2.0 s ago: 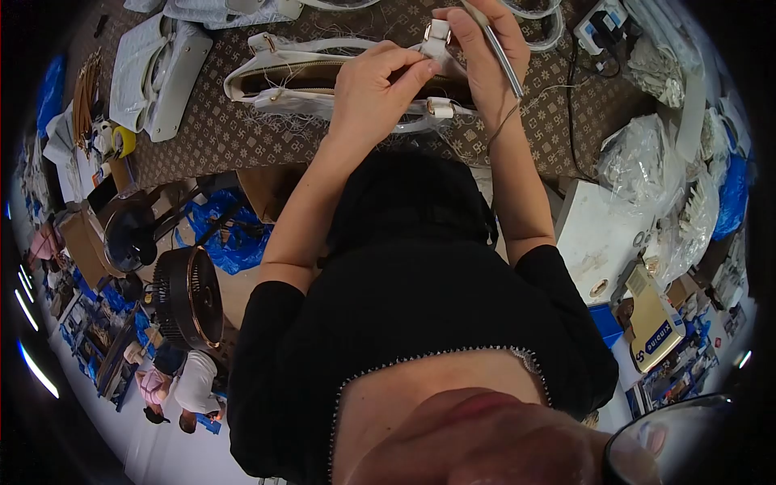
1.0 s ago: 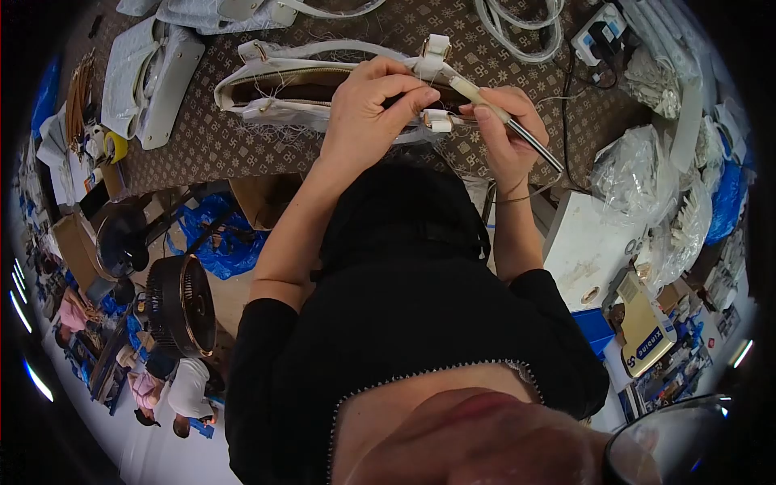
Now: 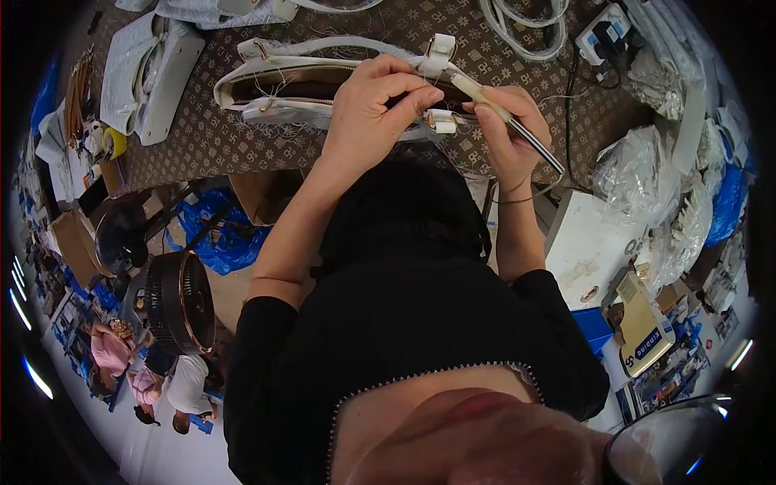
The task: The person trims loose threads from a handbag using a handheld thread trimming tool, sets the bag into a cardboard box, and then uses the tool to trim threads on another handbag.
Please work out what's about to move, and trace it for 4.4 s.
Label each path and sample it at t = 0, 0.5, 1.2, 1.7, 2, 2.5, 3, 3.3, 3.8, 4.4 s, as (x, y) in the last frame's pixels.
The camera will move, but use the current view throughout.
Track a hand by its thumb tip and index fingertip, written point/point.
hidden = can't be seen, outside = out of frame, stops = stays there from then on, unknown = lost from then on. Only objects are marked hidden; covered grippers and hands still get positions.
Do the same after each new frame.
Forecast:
white handbag: (354, 87) (354, 88) (349, 87) (347, 87) (347, 89) (348, 89) (344, 88) (342, 98) (349, 101) (318, 111)
corded pen-shaped thread trimming tool: (509, 120) (509, 120) (493, 124) (489, 124) (489, 123) (490, 123) (502, 126) (520, 127) (521, 182) (310, 44)
left hand: (438, 98)/(429, 92) (439, 98)/(428, 92) (425, 100)/(422, 95) (425, 101)/(420, 95) (424, 102)/(420, 96) (424, 102)/(419, 97) (418, 114)/(414, 108) (187, 107)/(180, 94) (257, 79)/(255, 58) (272, 68)/(274, 58)
right hand: (471, 108)/(483, 92) (472, 109)/(483, 93) (457, 111)/(468, 92) (453, 110)/(465, 91) (452, 111)/(464, 89) (453, 110)/(464, 91) (467, 114)/(477, 96) (498, 116)/(501, 97) (502, 174)/(513, 124) (297, 41)/(286, 21)

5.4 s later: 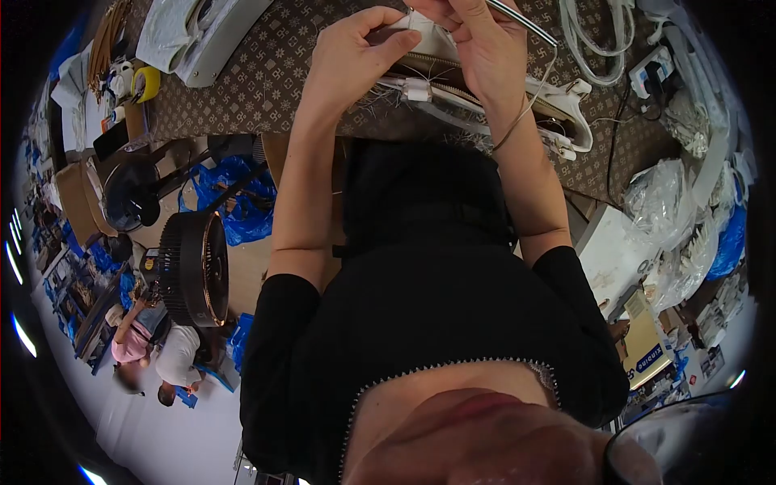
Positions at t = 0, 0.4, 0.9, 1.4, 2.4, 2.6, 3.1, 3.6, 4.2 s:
white handbag: (461, 80) (461, 80) (460, 81) (463, 89) (468, 87) (469, 85) (470, 98) stops
corded pen-shaped thread trimming tool: (500, 6) (506, 7) (502, 0) outside outside outside outside (466, 5) (463, 4)
right hand: (490, 2)/outside (493, 1)/outside outside outside outside outside outside stops

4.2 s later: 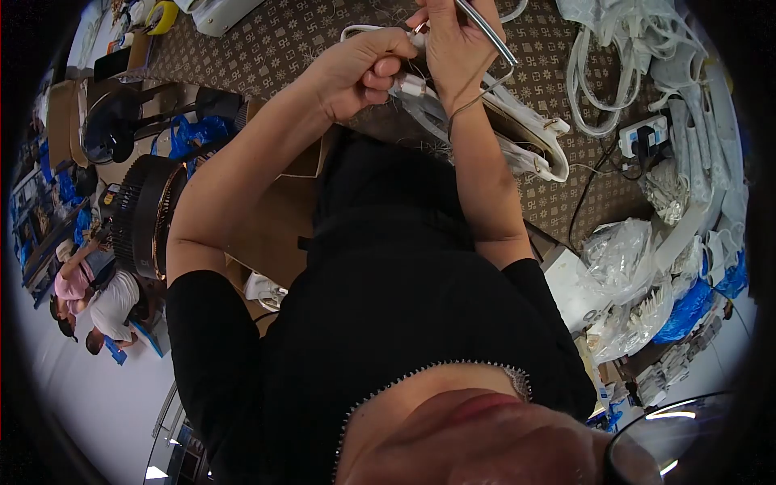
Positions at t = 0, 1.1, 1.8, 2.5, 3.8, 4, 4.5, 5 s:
white handbag: (456, 102) (448, 96) (455, 83) (457, 83) (454, 84) (454, 83) (451, 85) (433, 115)
corded pen-shaped thread trimming tool: (475, 18) (467, 17) (504, 107) (495, 97) (498, 97) (530, 98) (531, 78) (454, 41)
left hand: (414, 46)/(394, 51) (407, 55)/(404, 66) (419, 44)/(423, 51) (420, 40)/(425, 48) (418, 43)/(422, 53) (402, 42)/(408, 48) (438, 81)/(420, 62) (399, 143)/(392, 138)
right hand: outside outside (485, 86)/(488, 71) (468, 77)/(469, 66) (470, 78)/(471, 67) (520, 85)/(517, 69) (520, 64)/(519, 39) (422, 37)/(428, 13)

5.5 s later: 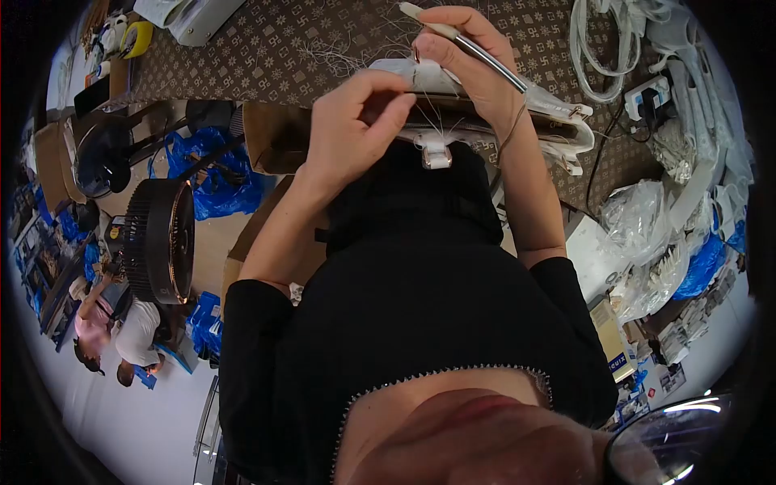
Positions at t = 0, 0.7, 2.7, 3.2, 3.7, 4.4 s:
left hand: (412, 105)/(405, 88) (422, 81)/(406, 73) (435, 77)/(403, 49) (407, 47)/(398, 45) (399, 43)/(406, 44) (363, 8)/(390, 15)

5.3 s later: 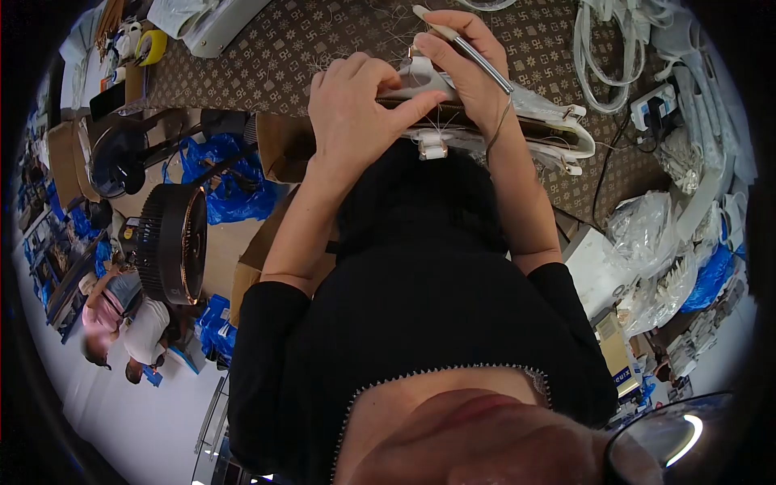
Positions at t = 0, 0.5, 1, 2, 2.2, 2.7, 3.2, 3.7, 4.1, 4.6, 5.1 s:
white handbag: (461, 114) (460, 109) (460, 102) (456, 97) (455, 97) (454, 98) (454, 96) (454, 96) (454, 96) (451, 99) (458, 106)
corded pen-shaped thread trimming tool: (466, 46) (466, 41) (523, 52) (490, 108) (489, 107) (486, 107) (485, 107) (485, 107) (487, 107) (494, 110) (508, 119)
left hand: (438, 106)/(394, 94) (417, 90)/(406, 84) (414, 88)/(408, 83) (415, 99)/(408, 94) stops
right hand: (420, 41)/(425, 20) (448, 22)/(443, 6) (515, 31)/(486, 6) (452, 101)/(453, 78) stops

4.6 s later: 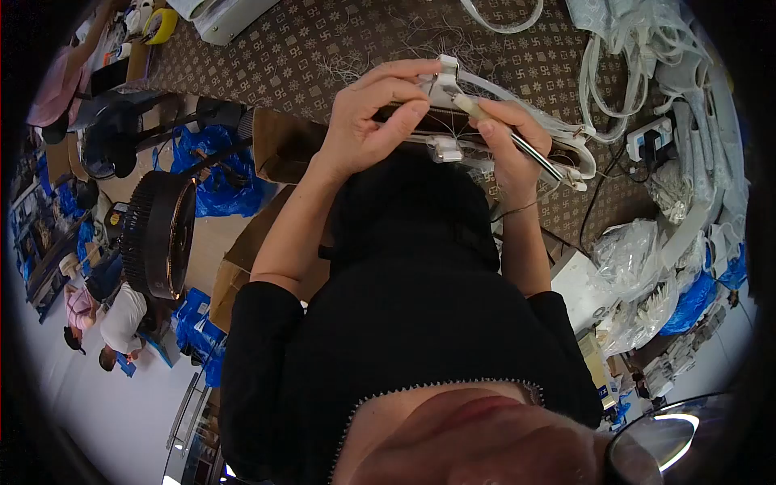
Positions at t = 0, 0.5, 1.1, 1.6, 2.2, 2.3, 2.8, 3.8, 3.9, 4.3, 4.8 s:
white handbag: (470, 120) (476, 127) (474, 126) (473, 126) (476, 140) (476, 143) (469, 153) (459, 163) (458, 163) (454, 169) (458, 171)
corded pen-shaped thread trimming tool: (509, 136) (521, 145) (518, 139) (517, 138) (533, 169) (531, 177) (526, 190) (514, 225) (513, 227) stops
left hand: (428, 113)/(426, 107) (448, 80)/(444, 67) (446, 81)/(443, 67) (447, 82)/(442, 66) (433, 149)/(442, 143) (425, 157)/(438, 153) (447, 198)/(451, 191) (424, 196)/(431, 192) (414, 202)/(423, 195) (413, 218)/(425, 208) (423, 224)/(420, 218)
right hand: (476, 123)/(479, 102) (498, 126)/(493, 114) (491, 120)/(486, 107) (488, 120)/(485, 108) (516, 157)/(507, 142) (521, 171)/(508, 151) (515, 186)/(502, 171) (502, 227)/(493, 214) (500, 229)/(492, 215) (498, 231)/(488, 220) (494, 232)/(487, 220)

